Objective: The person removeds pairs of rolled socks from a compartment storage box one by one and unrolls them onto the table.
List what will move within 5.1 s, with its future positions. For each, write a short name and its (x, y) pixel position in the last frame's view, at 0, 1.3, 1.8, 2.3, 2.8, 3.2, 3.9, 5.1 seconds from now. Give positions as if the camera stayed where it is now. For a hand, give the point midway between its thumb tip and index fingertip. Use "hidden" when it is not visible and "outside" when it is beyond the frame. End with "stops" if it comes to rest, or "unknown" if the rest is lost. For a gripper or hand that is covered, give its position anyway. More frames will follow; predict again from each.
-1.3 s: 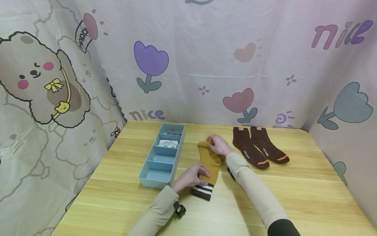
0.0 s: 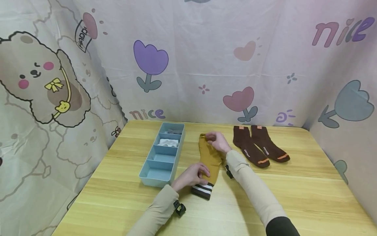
mustard yellow sock with striped cuff: (210, 161) (210, 162) (212, 163) (214, 162) (213, 161) (211, 159) (208, 156) (206, 152)
mustard yellow sock with striped cuff: hidden hidden (214, 175) (213, 173) (209, 171) (206, 168) (202, 164) (200, 161)
left hand: (205, 183) (197, 179) (193, 173) (200, 161) (202, 155) (200, 153) (197, 147) (197, 140)
right hand: (204, 140) (214, 147) (223, 155) (228, 163) (227, 171) (221, 176) (214, 169) (208, 166)

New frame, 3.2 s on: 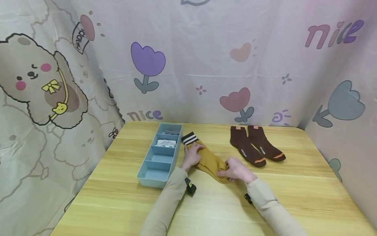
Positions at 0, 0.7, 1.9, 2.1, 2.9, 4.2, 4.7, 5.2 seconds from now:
mustard yellow sock with striped cuff: (209, 159) (205, 155) (203, 151) (203, 151) (210, 142) (217, 143) stops
mustard yellow sock with striped cuff: (203, 168) (200, 163) (198, 161) (198, 161) (203, 160) (195, 147) (192, 145) (192, 144)
left hand: (198, 153) (195, 147) (195, 141) (194, 140) (202, 133) (208, 145) stops
right hand: (218, 176) (212, 168) (205, 166) (205, 165) (214, 155) (216, 161) (212, 158) (215, 157)

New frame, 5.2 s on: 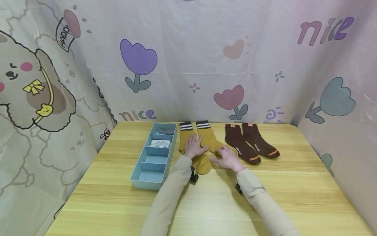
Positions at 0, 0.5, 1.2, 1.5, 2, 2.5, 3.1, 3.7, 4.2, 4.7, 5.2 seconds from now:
mustard yellow sock with striped cuff: (187, 146) (187, 146) (188, 147) (194, 157) stops
white ankle sock: (160, 144) (160, 144) (160, 144) (160, 144) (160, 144) (160, 144) (160, 144) (160, 144) (160, 144) (160, 144) (156, 156)
light blue compartment storage box: (156, 156) (156, 156) (156, 156) (156, 156) (156, 156) (156, 156) (156, 156) (155, 157) (157, 164) stops
right hand: (210, 156) (209, 160) (214, 158) (215, 157) (215, 155) (214, 151) (208, 149) (201, 150) (175, 146) (152, 150) (149, 156)

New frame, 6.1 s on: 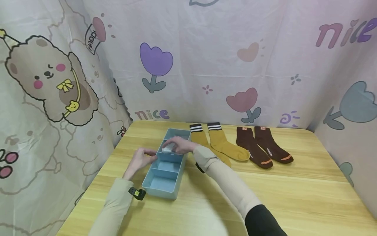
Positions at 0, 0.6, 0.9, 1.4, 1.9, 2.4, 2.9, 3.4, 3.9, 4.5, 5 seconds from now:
white ankle sock: (168, 149) (188, 154) (204, 175) (214, 182) (217, 183) (217, 184) (216, 191) stops
left hand: (152, 157) (147, 157) (151, 154) (201, 184) (205, 181) (204, 183) (203, 190) (208, 198) (205, 199) (201, 199) (199, 200)
right hand: (164, 150) (181, 153) (195, 173) (209, 181) (212, 184) (215, 183) (218, 183) (217, 188) (212, 182) (211, 175) (215, 181)

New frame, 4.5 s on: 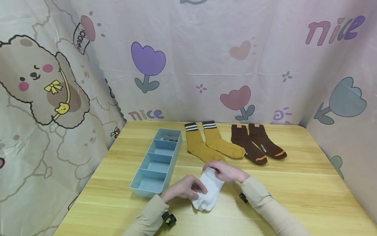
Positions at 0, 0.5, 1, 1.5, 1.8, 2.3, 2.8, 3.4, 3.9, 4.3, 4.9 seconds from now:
white ankle sock: (210, 189) (210, 192) (212, 192) (214, 193) (216, 197) (222, 197) (228, 195) (233, 194) (243, 194) (251, 193) (269, 185)
white ankle sock: hidden (209, 207) (207, 208) (211, 206) (215, 210) (218, 209) (223, 207) (228, 205) (237, 204) (245, 200) (245, 200)
left hand: (197, 198) (196, 199) (195, 197) (199, 189) (201, 194) (204, 190) (211, 185) (211, 181) (217, 181) (225, 177) (241, 170)
right hand: (207, 174) (211, 179) (222, 182) (230, 193) (236, 199) (243, 203) (249, 208) (253, 212) (264, 217) (274, 216) (293, 205)

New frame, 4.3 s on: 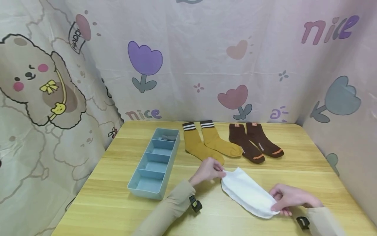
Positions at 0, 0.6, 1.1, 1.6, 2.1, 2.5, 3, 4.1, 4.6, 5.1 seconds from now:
white ankle sock: (249, 191) (267, 183) (264, 181) (268, 180) (283, 182) (282, 181) (300, 194) stops
white ankle sock: (240, 201) (240, 201) (247, 196) (258, 199) (275, 200) (274, 199) (268, 198) stops
left hand: (223, 176) (239, 169) (239, 181) (250, 189) (265, 188) (261, 182) (239, 171) (163, 151) (143, 150) (140, 157)
right hand: (272, 213) (290, 203) (273, 194) (270, 201) (286, 203) (286, 200) (270, 191) (237, 174) (220, 163) (212, 156)

